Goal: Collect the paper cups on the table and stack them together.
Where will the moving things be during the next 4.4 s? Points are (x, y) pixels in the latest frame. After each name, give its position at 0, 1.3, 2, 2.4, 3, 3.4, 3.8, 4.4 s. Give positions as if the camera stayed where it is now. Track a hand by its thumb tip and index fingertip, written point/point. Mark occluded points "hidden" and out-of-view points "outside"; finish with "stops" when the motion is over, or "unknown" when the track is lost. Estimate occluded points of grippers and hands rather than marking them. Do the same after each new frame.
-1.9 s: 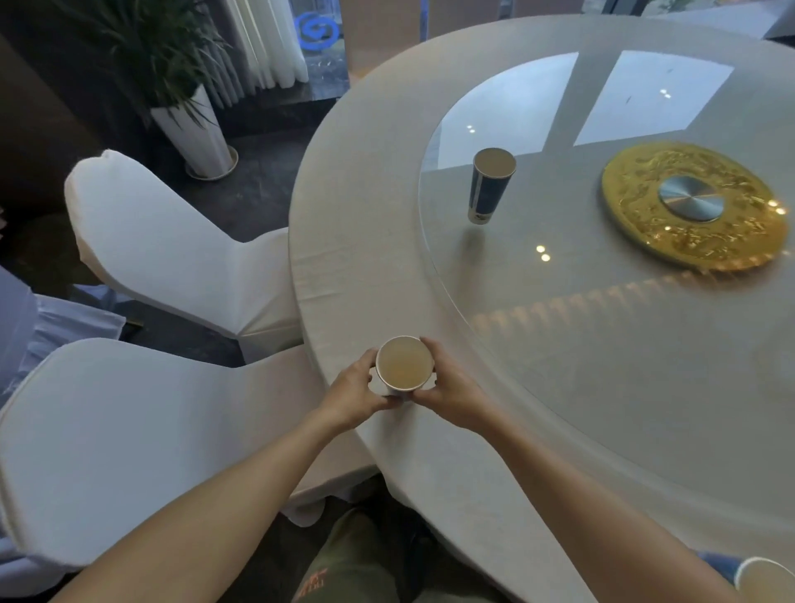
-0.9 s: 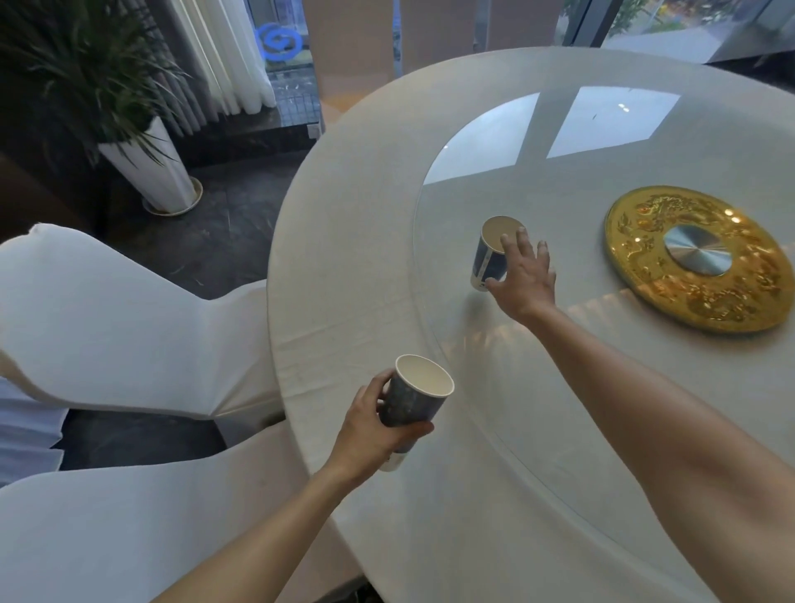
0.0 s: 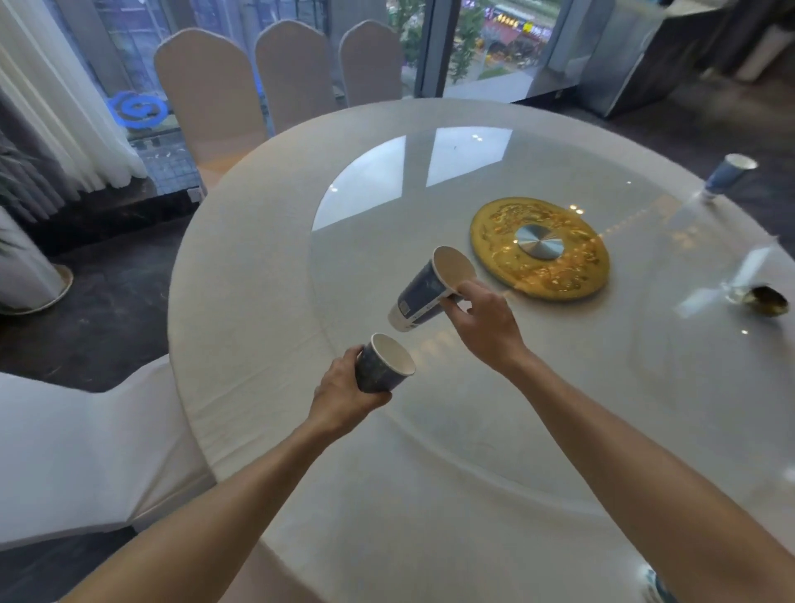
blue paper cup: (381, 364) (636, 564) (670, 599) outside outside outside outside outside
blue paper cup: (431, 287) (635, 533) (657, 573) outside outside outside outside outside
blue paper cup: (658, 588) (658, 588) (719, 580) outside outside outside outside outside
left hand: (391, 395)/(367, 345) outside/(640, 535) outside/(651, 571) outside/(714, 599) outside outside outside outside
right hand: (447, 300)/(449, 302) (681, 569)/(679, 516) outside/(784, 569) outside outside outside outside outside

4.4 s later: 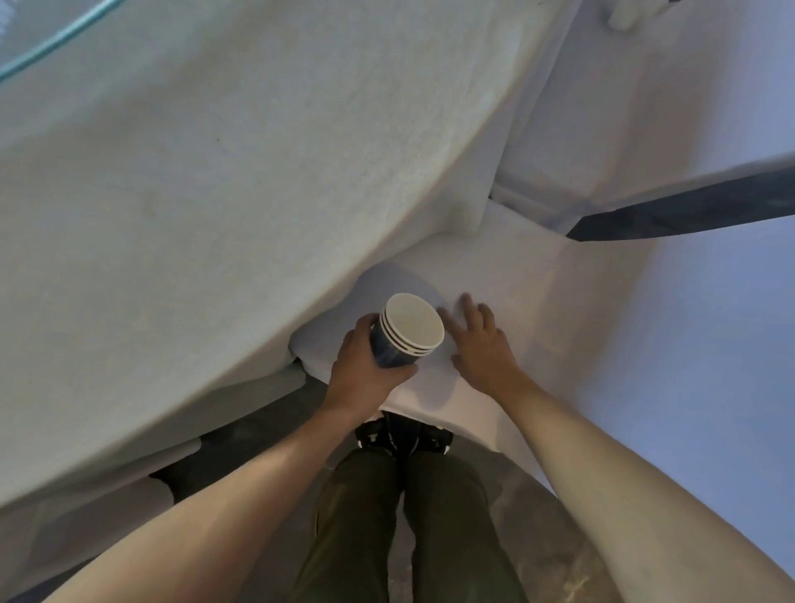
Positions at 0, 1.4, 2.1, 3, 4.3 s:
blue paper cup: (399, 337) hidden hidden outside hidden
blue paper cup: (405, 331) hidden hidden outside hidden

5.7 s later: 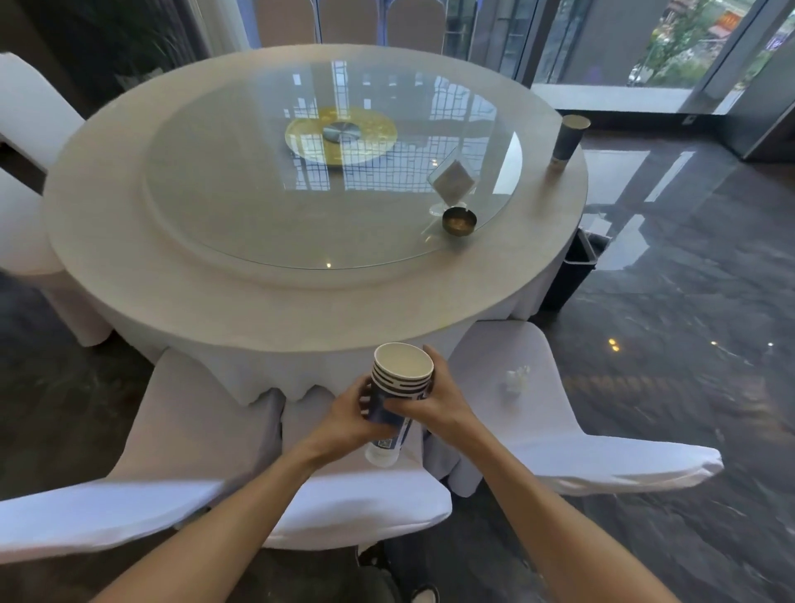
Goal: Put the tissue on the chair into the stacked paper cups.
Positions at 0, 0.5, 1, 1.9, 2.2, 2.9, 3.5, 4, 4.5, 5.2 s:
blue paper cup: (396, 395) (381, 362) (348, 405) (378, 408) (410, 383) (505, 373) (517, 366) (506, 346) (491, 364) (512, 359)
blue paper cup: (400, 377) (385, 355) (352, 401) (382, 403) (415, 379) (509, 366) (520, 360) (507, 341) (492, 361) (513, 356)
blue paper cup: (402, 363) (388, 347) (356, 395) (385, 399) (419, 373) (513, 359) (524, 354) (507, 335) (493, 358) (515, 352)
blue paper cup: (391, 416) (372, 363) (341, 400) (373, 400) (404, 378) (513, 382) (532, 371) (519, 340) (500, 353) (521, 346)
crumpled white tissue: (397, 434) (397, 434) (397, 434) (412, 404) (438, 356) (482, 357) (521, 358) (504, 339) (491, 359) (513, 354)
crumpled white tissue: (515, 379) (515, 379) (515, 379) (515, 379) (515, 379) (515, 379) (515, 379) (515, 379) (515, 379) (529, 361)
left hand: (395, 426)/(384, 383) (392, 392)/(374, 360) (355, 424)/(341, 397) (385, 430)/(369, 401) (420, 409)/(403, 372) (521, 404)/(493, 362) (536, 392)/(503, 360) (521, 366)/(499, 345) (505, 375)/(479, 359) (525, 376)/(502, 352)
right hand: (388, 407)/(416, 352) (376, 359)/(400, 329) (387, 419)/(389, 400) (414, 402)/(410, 402) (434, 341)/(434, 343) (530, 351)/(522, 352) (563, 347)/(552, 344) (548, 353)/(544, 318) (511, 383)/(502, 351) (539, 363)/(531, 361)

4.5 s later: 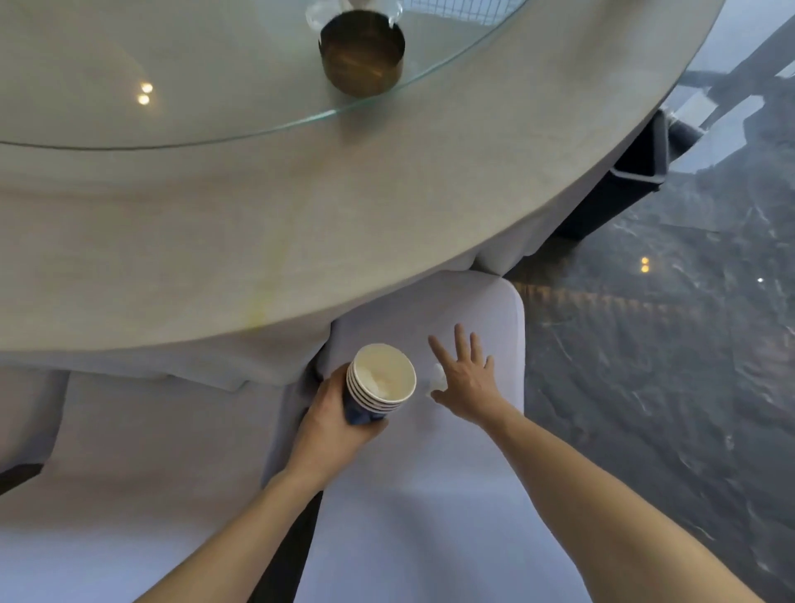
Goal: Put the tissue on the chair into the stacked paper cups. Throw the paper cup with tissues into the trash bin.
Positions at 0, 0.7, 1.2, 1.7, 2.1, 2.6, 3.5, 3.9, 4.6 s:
blue paper cup: (375, 388) (405, 399) (522, 439) outside outside outside outside outside outside
blue paper cup: (379, 382) (411, 392) (536, 426) outside outside outside outside outside outside
blue paper cup: (384, 374) (418, 384) (552, 416) outside outside outside outside outside outside
blue paper cup: (365, 403) (393, 413) (497, 460) outside outside outside outside outside outside
crumpled white tissue: (373, 382) (406, 395) hidden hidden hidden hidden hidden hidden hidden
crumpled white tissue: (437, 379) (462, 379) (674, 348) outside outside outside outside outside outside
left hand: (389, 421)/(361, 369) (417, 442)/(394, 377) (533, 524)/(498, 394) outside outside outside outside outside outside
right hand: (432, 392)/(433, 335) (477, 385)/(467, 375) (679, 328)/(639, 303) outside outside outside outside outside outside

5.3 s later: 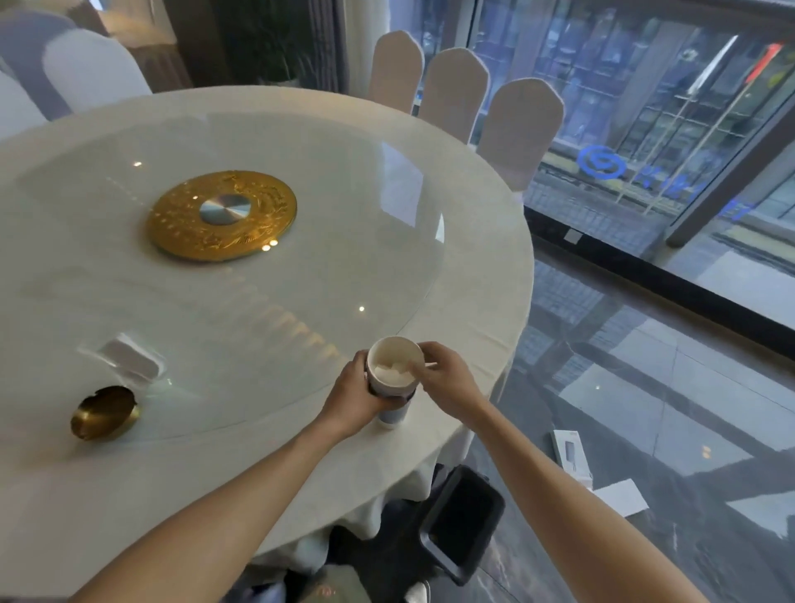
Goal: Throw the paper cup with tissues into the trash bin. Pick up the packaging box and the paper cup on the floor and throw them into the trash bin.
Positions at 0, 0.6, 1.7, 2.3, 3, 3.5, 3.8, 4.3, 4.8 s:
blue paper cup: (394, 372) (394, 381) (516, 498) (478, 504) (469, 503) hidden hidden hidden hidden
blue paper cup: (394, 367) (395, 377) (519, 492) (480, 499) (470, 499) hidden hidden hidden hidden
blue paper cup: (395, 361) (396, 372) (522, 483) (482, 493) (472, 493) hidden hidden hidden hidden
blue paper cup: (393, 382) (393, 389) (513, 504) (476, 509) (467, 507) hidden hidden hidden hidden
blue paper cup: (393, 404) (391, 403) (497, 521) (463, 530) (454, 530) hidden hidden hidden hidden
crumpled white tissue: (394, 370) (394, 385) (520, 492) hidden hidden hidden hidden hidden hidden
left hand: (408, 403)/(384, 361) (386, 375)/(386, 373) (516, 479)/(506, 486) (476, 492)/(472, 502) (462, 508)/(456, 511) (469, 510)/(466, 504) (531, 504)/(520, 491) (700, 519)/(673, 484) (755, 473)/(725, 441)
right hand: (410, 364)/(407, 356) (413, 376)/(405, 364) (542, 495)/(530, 499) (482, 512)/(479, 507) (470, 527)/(465, 525) (505, 541)/(494, 531) (572, 539)/(565, 530) (762, 552)/(749, 535) outside

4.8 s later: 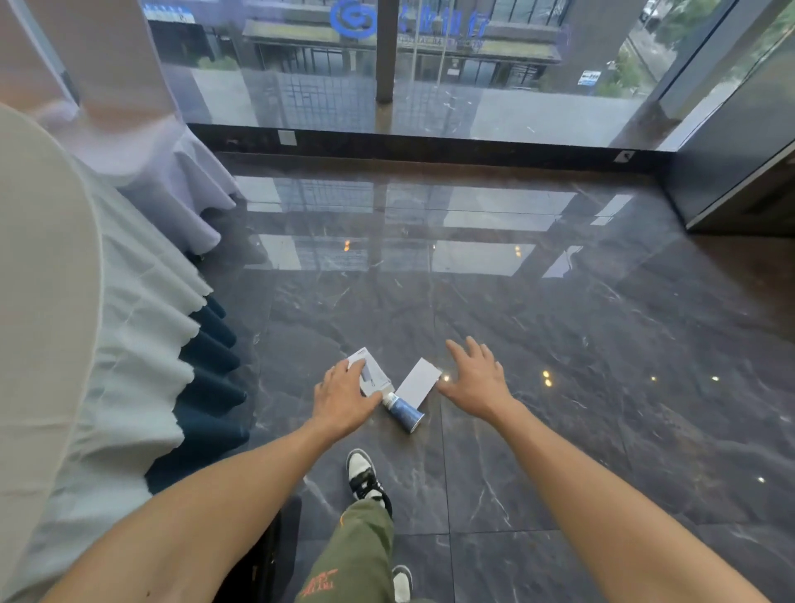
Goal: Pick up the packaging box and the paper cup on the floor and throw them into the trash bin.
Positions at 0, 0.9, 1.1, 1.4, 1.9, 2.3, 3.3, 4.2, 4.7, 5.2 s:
plain white box: (419, 382) (419, 382) (419, 382) (418, 382) (418, 375) (402, 346) (367, 378) (373, 362) (381, 355) (382, 331)
white printed packaging box: (369, 372) (369, 372) (369, 372) (369, 372) (369, 372) (369, 372) (369, 372) (364, 365) (371, 351) (367, 326)
blue paper cup: (404, 412) (404, 412) (404, 412) (404, 412) (404, 412) (404, 412) (404, 412) (404, 408) (409, 358) (404, 328)
left hand: (384, 390)/(366, 362) (400, 360)/(384, 338) (402, 370)/(390, 353) (411, 374)/(401, 361) (413, 369)/(410, 365) (397, 342)/(395, 337) (363, 377)/(358, 383) (373, 360)/(360, 367) (382, 354)/(365, 356) (385, 329)/(362, 335)
right hand: (442, 379)/(455, 341) (433, 357)/(439, 327) (420, 368)/(435, 348) (422, 376)/(432, 377) (427, 369)/(429, 367) (413, 341)/(413, 338) (379, 374)/(383, 372) (395, 410)/(403, 397) (405, 347)/(416, 353) (403, 308)/(408, 320)

